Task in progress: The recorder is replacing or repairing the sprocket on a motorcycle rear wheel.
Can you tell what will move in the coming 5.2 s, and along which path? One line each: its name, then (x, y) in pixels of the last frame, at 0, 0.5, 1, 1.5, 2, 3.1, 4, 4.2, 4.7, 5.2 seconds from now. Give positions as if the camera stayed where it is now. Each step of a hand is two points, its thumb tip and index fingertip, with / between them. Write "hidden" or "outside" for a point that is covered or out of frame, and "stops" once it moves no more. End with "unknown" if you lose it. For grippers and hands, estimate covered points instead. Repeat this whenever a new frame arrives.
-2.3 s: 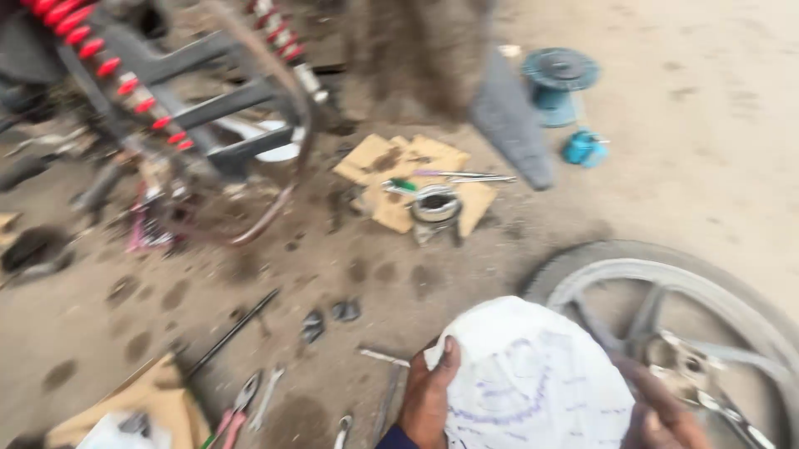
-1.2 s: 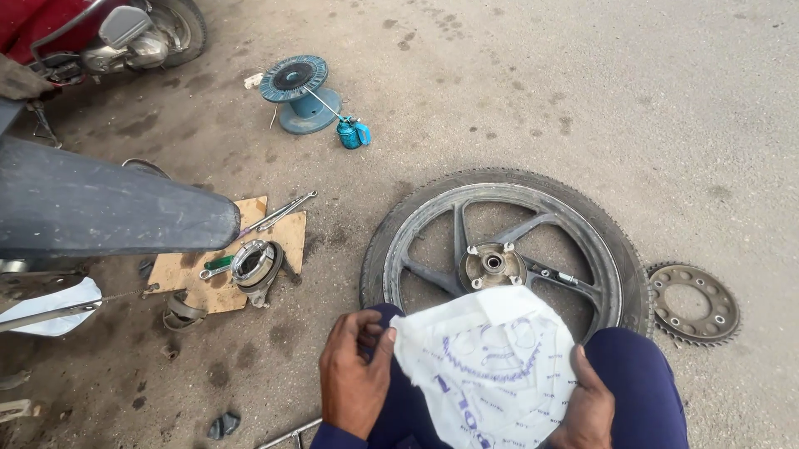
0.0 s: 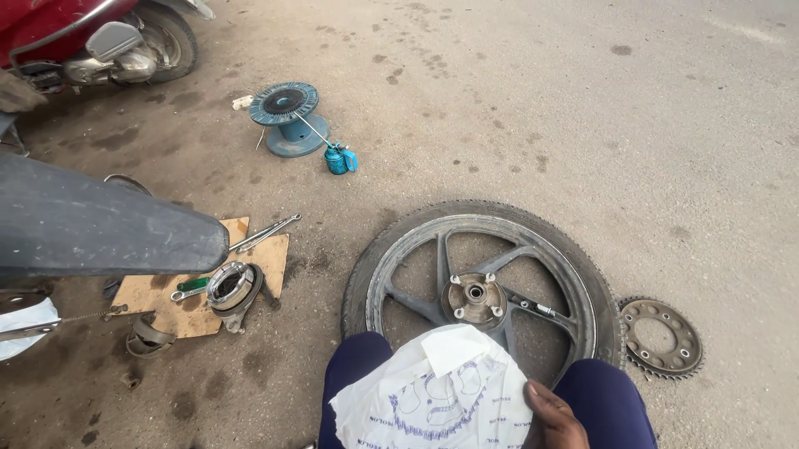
white printed sprocket wrapper: (434, 399) (586, 391) (708, 384) stops
shiny new sprocket: hidden (396, 364) (507, 354) (481, 320) (479, 326) (478, 318) stops

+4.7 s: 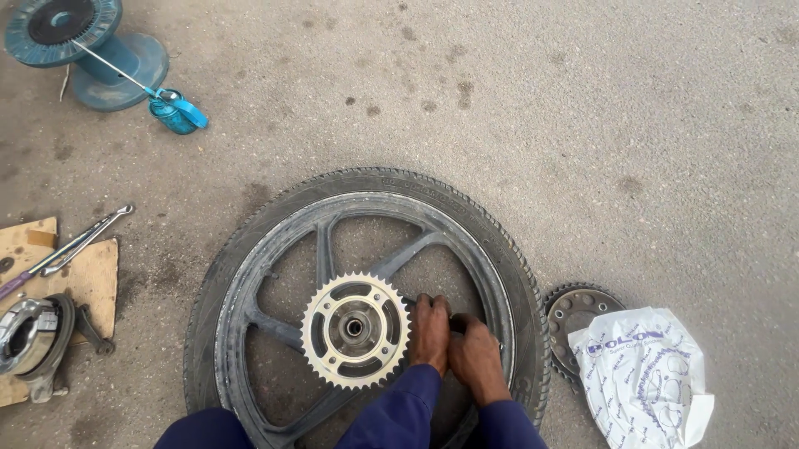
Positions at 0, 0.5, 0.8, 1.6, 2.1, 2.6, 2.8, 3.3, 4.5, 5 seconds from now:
dark sprocket nut: hidden hidden hidden (410, 317) (374, 297) (381, 298) stops
left hand: (438, 314)/(441, 310) (441, 322)/(447, 307) (446, 310)/(458, 312) (336, 329)/(345, 331) (335, 310)/(335, 300) (324, 321)/(332, 299) (324, 321)/(334, 300) (327, 316)/(336, 302) (334, 317)/(338, 304) (327, 318)/(330, 304)
right hand: (451, 330)/(453, 315) (460, 335)/(459, 318) (457, 328)/(454, 317) (430, 317)/(430, 309) (370, 308)/(376, 295) (378, 307)/(384, 296) (374, 305)/(387, 297) (375, 311)/(381, 297) (368, 308)/(375, 296) (376, 307)/(381, 299)

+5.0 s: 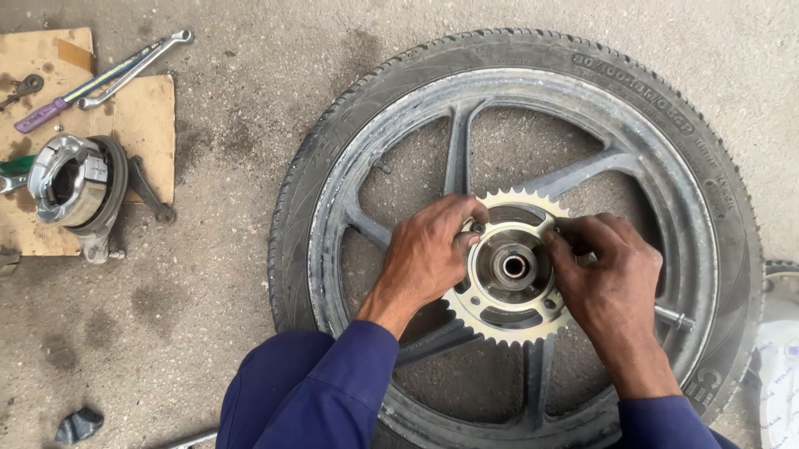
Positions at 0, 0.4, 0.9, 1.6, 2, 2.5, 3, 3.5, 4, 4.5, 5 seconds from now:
dark sprocket nut: (552, 231) (556, 231) (556, 226) (559, 231) (567, 229) (577, 260) stops
dark sprocket nut: hidden hidden hidden hidden hidden hidden hidden hidden (490, 282) (479, 270) (489, 270)
left hand: (478, 238)/(485, 221) (479, 244)/(493, 226) (477, 231)/(474, 189) (489, 236)/(483, 193) (440, 194)/(443, 175) (476, 276)/(485, 270) (460, 284)/(470, 270) (499, 284)/(486, 258) (492, 289)/(494, 269) (478, 276)/(464, 227) (446, 257)/(457, 208)
right hand: (554, 239)/(561, 228) (548, 247)/(573, 246) (617, 250)/(587, 238) (619, 250)/(585, 245) (574, 247)/(571, 223) (553, 243)/(566, 246) (562, 303)/(567, 279) (563, 297)/(563, 279) (550, 291)/(583, 287) (577, 296)/(575, 291) (590, 305)/(573, 282)

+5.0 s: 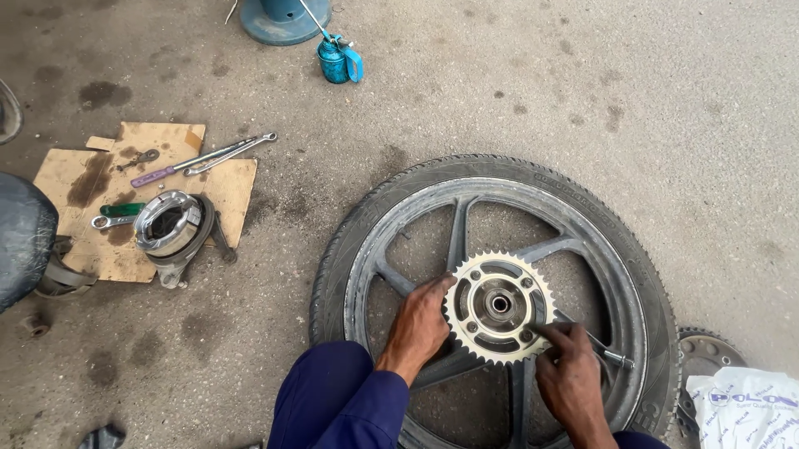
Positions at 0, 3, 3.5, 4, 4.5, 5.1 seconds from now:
silver ring spanner: hidden outside (271, 400) outside (600, 302) (612, 356)
dark sprocket nut: (527, 334) hidden hidden (558, 317) (548, 318) (540, 318)
left hand: (440, 316)/(449, 279) outside (265, 431)/(266, 436) outside (595, 312)/(587, 302) (534, 313)/(486, 255)

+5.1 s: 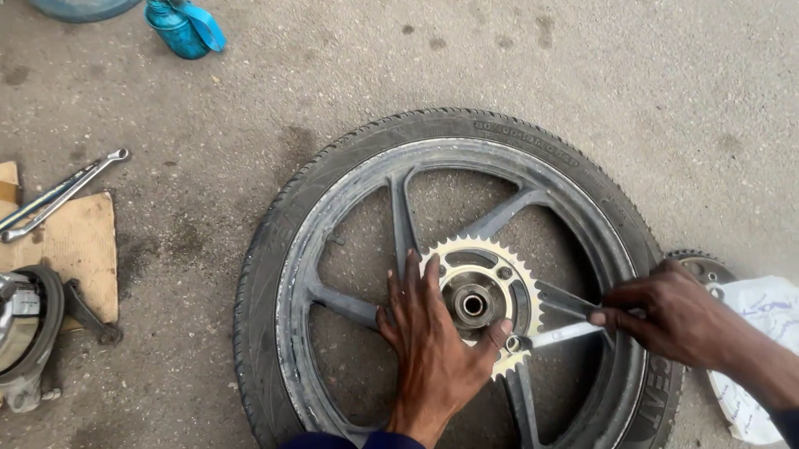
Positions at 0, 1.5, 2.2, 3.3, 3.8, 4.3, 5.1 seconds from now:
silver ring spanner: (599, 324) (618, 387) (622, 406) (592, 286) (610, 323) (597, 343) (524, 221)
dark sprocket nut: (452, 273) (452, 273) (452, 273) (452, 273) (452, 273) (452, 273) (412, 251)
dark sprocket nut: (513, 343) hidden hidden (508, 345) (504, 340) (498, 353) (498, 353)
left hand: (503, 318)/(426, 256) (524, 355)/(454, 252) (531, 359)/(453, 251) (430, 277)/(406, 270) (425, 268)/(429, 276) (418, 261)/(419, 249) (439, 270)/(430, 249)
right hand: (603, 320)/(620, 336) (621, 392)/(632, 402) (622, 403)/(631, 411) (581, 312)/(587, 271) (584, 338)/(621, 324) (605, 349)/(602, 336) (502, 231)/(508, 227)

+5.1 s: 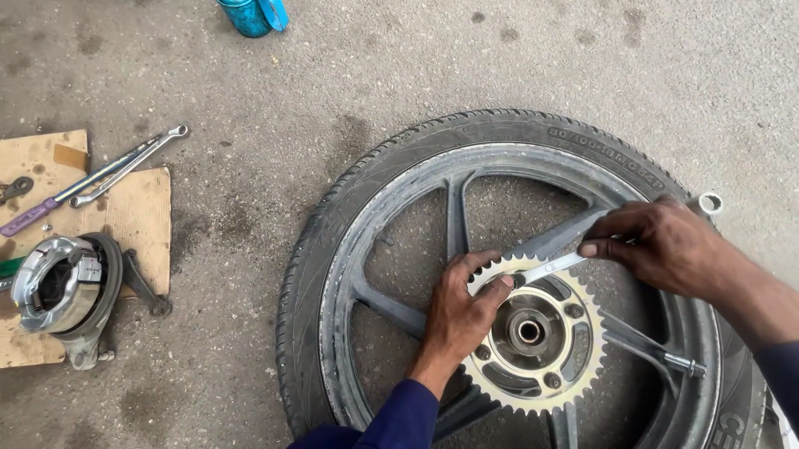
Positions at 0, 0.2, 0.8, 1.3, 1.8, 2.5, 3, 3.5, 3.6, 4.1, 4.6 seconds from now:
silver ring spanner: (612, 243) (621, 257) (622, 246) (623, 323) (586, 376) (598, 329) (643, 275) (579, 375) (607, 365) (622, 245) (606, 261)
dark sprocket nut: (516, 281) (518, 283) (524, 284) (529, 291) (523, 289) (515, 287) (523, 283) (524, 284) (524, 284) (525, 285) (507, 276)
left hand: (509, 284)/(498, 257) (509, 284)/(498, 257) (514, 289)/(500, 256) (526, 284)/(507, 257) (516, 277)/(507, 254) (508, 275)/(510, 252) (523, 280)/(507, 249) (518, 274)/(511, 251) (524, 280)/(506, 254) (514, 284)/(511, 254) (493, 253)/(487, 268)
right hand: (584, 250)/(588, 245) (587, 262)/(587, 260) (609, 256)/(606, 253) (610, 320)/(622, 322) (594, 369)/(598, 373) (606, 338)/(616, 331) (627, 267)/(639, 260) (586, 384)/(601, 362) (610, 377)/(617, 371) (597, 248)/(604, 236) (603, 272)/(624, 259)

